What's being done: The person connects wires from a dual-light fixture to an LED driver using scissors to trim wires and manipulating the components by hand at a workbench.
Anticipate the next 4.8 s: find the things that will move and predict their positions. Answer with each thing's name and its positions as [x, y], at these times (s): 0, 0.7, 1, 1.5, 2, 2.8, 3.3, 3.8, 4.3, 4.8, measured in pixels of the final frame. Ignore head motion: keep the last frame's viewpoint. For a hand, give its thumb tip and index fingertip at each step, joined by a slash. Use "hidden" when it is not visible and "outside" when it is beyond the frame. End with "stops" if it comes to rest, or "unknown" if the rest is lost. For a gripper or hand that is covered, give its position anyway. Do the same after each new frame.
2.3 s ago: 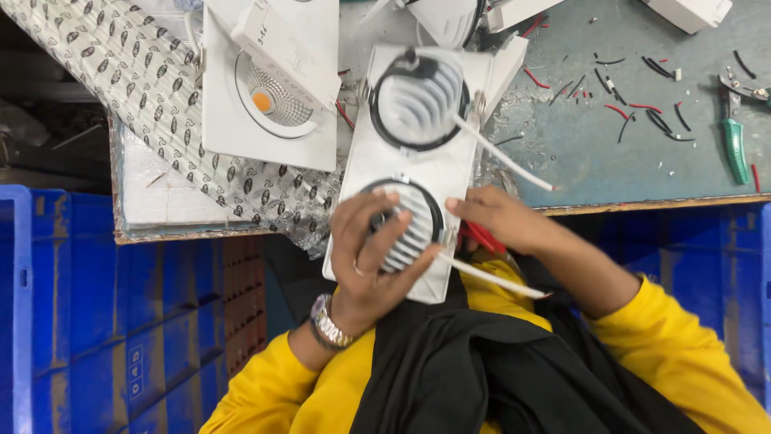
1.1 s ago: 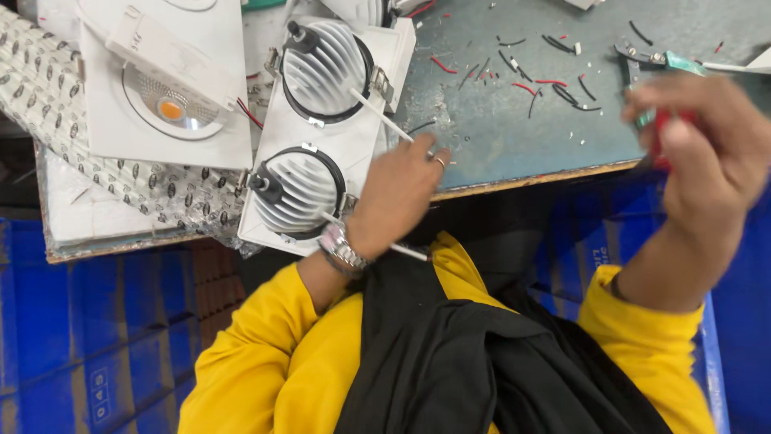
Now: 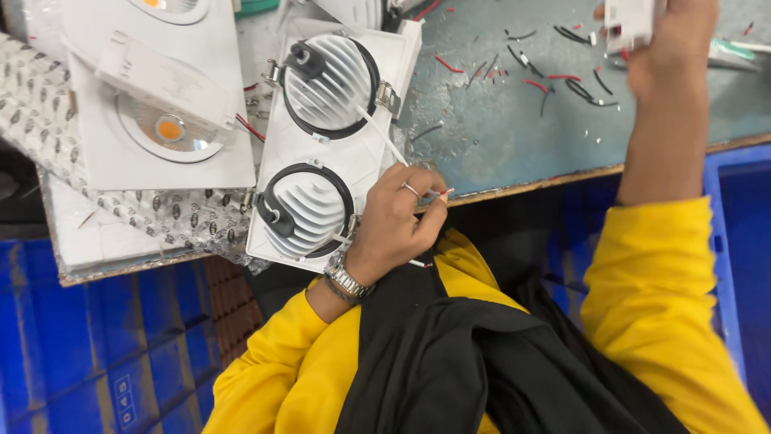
white LED driver box: [630, 22] [473, 146] [469, 153] [465, 157] [462, 162] stops
red-handled scissors: [720, 60] [720, 60] hidden hidden hidden hidden hidden hidden [607, 92] [561, 103]
green-handled wire stripper: [729, 52] [729, 52] [729, 52] [729, 52] [729, 52] [729, 52] [660, 67] [614, 64] stops
left hand: [438, 200]/[438, 192] [438, 191]/[438, 181] [429, 186]/[427, 181] [425, 179]/[424, 173] stops
right hand: outside [467, 153]/[494, 93] [474, 163]/[493, 117] [467, 169]/[476, 133] [463, 175]/[473, 139] [461, 178]/[469, 140] [661, 82]/[683, 63] unknown

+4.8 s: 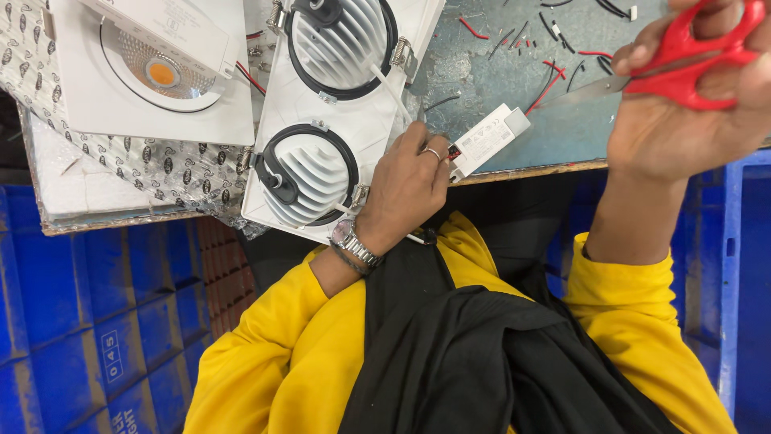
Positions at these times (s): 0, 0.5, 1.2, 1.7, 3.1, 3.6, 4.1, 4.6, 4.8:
red-handled scissors: [651, 80] [619, 107] [638, 132] [531, 131] [516, 134] [527, 139] [645, 111] [521, 171] [523, 172]
left hand: [445, 163]/[442, 151] [428, 170]/[443, 145] [430, 171]/[442, 152] [429, 170]/[441, 153] [434, 175]/[439, 162] [443, 175]/[442, 168] [447, 167]/[452, 158] [450, 171]/[459, 152] [450, 169]/[454, 152]
right hand: [752, 68]/[708, 21] [682, 117]/[669, 55] [749, 130]/[686, 66] [629, 127]/[537, 92] [590, 132]/[510, 112] [615, 133]/[533, 108] [764, 131]/[676, 45] [478, 180]/[473, 137] [481, 180]/[478, 133]

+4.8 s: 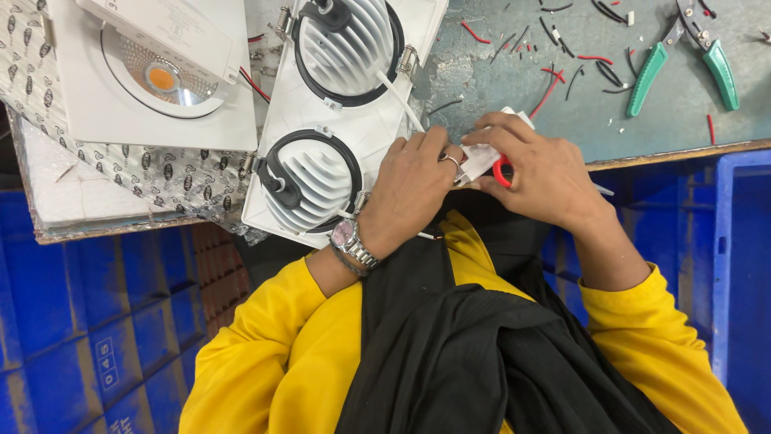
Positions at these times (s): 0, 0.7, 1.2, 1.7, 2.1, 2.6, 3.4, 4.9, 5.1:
white LED driver box: [490, 149] [495, 147] [498, 145] [488, 147] [485, 150] [487, 152] [480, 146] [491, 150] [503, 168]
red-handled scissors: [516, 176] [590, 119] [627, 64] stops
left hand: [445, 173]/[449, 157] [455, 152]/[454, 149] [455, 150]/[453, 148] [456, 152]/[452, 148] [454, 158]/[452, 151] [458, 154]/[458, 151] [474, 147]/[473, 145] stops
right hand: [476, 184]/[472, 138] [544, 132]/[543, 84] [522, 95]/[522, 66] [472, 157]/[475, 148] [472, 148]/[481, 143] [492, 147]/[495, 140] [478, 143]/[486, 145] [482, 139]/[486, 150] [505, 149]/[507, 131]

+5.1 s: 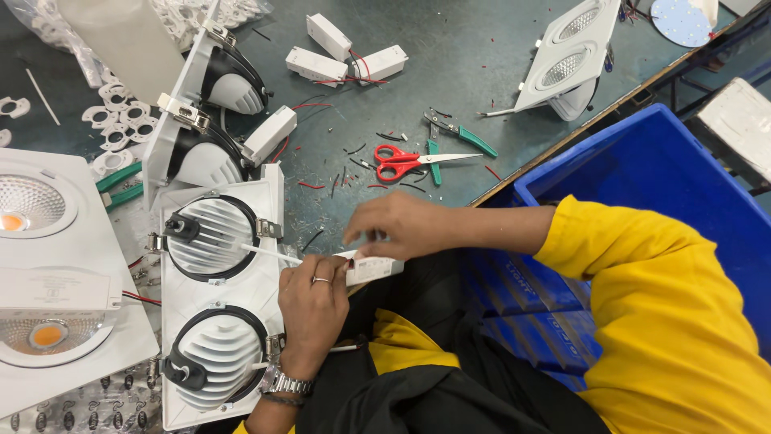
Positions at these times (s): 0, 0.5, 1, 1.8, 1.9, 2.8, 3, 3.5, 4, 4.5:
white LED driver box: [370, 266] [374, 273] [368, 268] [367, 252] [367, 251] [363, 259] stops
left hand: [344, 266]/[343, 261] [346, 267]/[346, 262] [342, 264]/[339, 260] [341, 271]/[341, 265] [343, 272]/[342, 266] [347, 287]/[345, 276] [345, 285]/[343, 278] [346, 278]/[341, 277] [339, 275]/[335, 274] [342, 277]/[333, 279]
right hand: [363, 254]/[359, 241] [360, 265]/[360, 252] [384, 286]/[361, 252] [391, 248]/[357, 232] stops

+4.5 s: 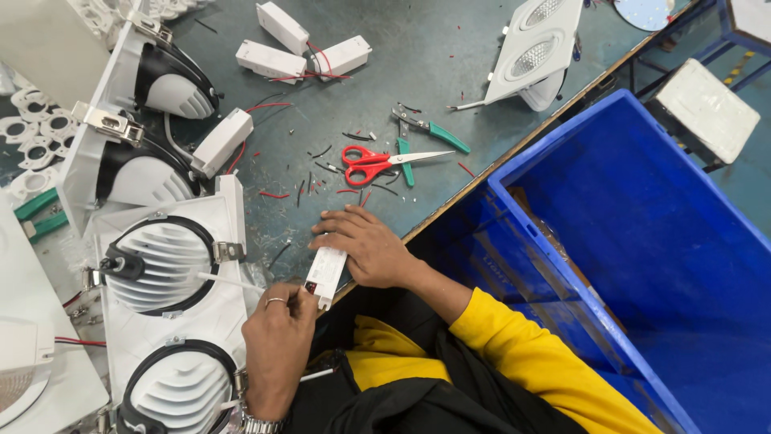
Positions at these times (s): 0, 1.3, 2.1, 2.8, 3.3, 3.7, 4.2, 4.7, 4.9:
red-handled scissors: [389, 160] [389, 160] [362, 162] [389, 130] [377, 182] [371, 200] [369, 211] [287, 273] [250, 293]
right hand: [351, 254]/[313, 243] [388, 179]/[374, 154] [340, 190]/[334, 142] [418, 115]/[392, 72] [422, 162]/[384, 129] [413, 176]/[381, 151] [412, 188]/[377, 163] [424, 210]/[357, 200] [393, 219]/[335, 211]

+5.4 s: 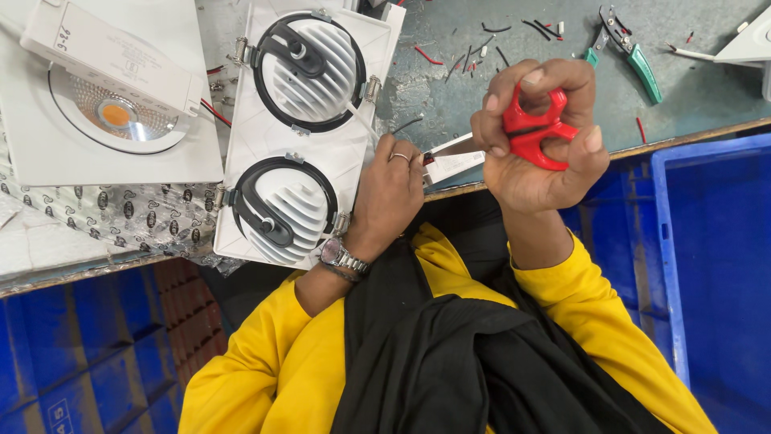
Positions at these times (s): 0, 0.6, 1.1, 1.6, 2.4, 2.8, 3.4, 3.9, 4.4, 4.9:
red-handled scissors: [508, 135] [514, 143] [522, 147] [576, 132] [506, 195] [514, 159] [504, 138] [499, 146] [510, 148] [516, 155]
left hand: [418, 160]/[415, 158] [423, 161]/[420, 160] [426, 162]/[421, 163] [425, 158]/[420, 159] [421, 168]/[421, 163] [434, 168]/[434, 165] [438, 165]/[432, 165] [446, 172]/[444, 164] stops
right hand: [604, 133]/[534, 93] [578, 147]/[517, 121] [600, 151]/[534, 114] [660, 119]/[577, 93] [466, 187]/[461, 166] [478, 166]/[460, 146] [460, 165]/[460, 158] [457, 169]/[462, 160] [468, 175]/[480, 142] [459, 194]/[465, 146]

